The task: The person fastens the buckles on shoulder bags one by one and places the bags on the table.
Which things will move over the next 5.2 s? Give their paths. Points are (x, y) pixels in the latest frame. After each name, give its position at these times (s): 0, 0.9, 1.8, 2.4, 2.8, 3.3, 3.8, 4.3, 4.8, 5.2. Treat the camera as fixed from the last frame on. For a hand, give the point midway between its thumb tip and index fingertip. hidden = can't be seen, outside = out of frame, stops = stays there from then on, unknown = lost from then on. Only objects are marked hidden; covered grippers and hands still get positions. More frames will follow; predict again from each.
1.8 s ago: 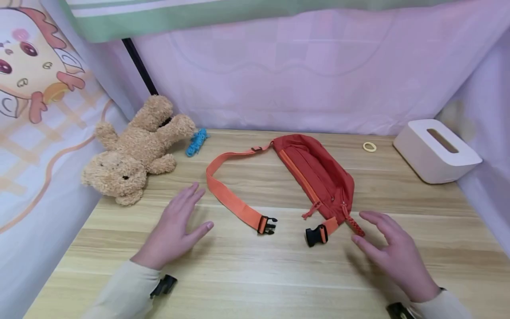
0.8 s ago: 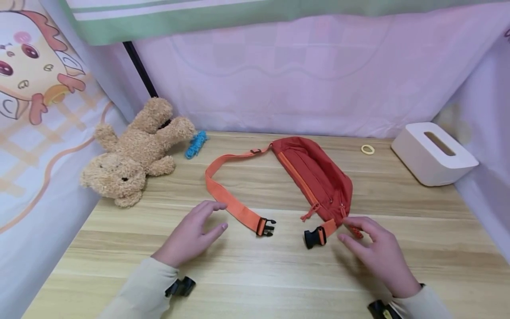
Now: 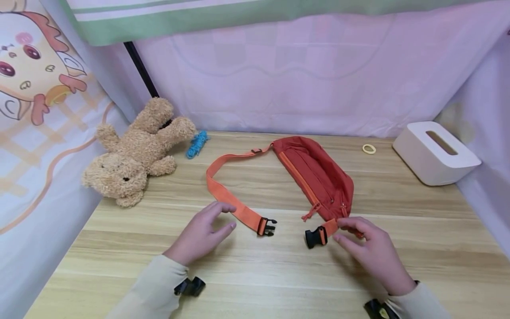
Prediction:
left hand: (232, 216) (239, 219) (250, 225) (257, 224) (258, 224) (261, 224) (262, 224) stops
right hand: (329, 227) (324, 231) (319, 232) (319, 231) (319, 230) (319, 230) (320, 229) (320, 229) (317, 227) (315, 227)

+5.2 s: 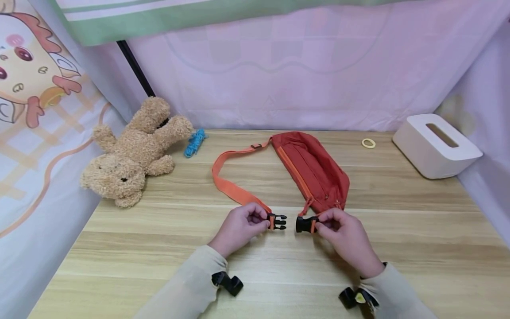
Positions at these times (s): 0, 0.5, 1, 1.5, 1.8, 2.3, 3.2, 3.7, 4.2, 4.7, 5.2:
right hand: (314, 224) (310, 222) (307, 219) (304, 219) stops

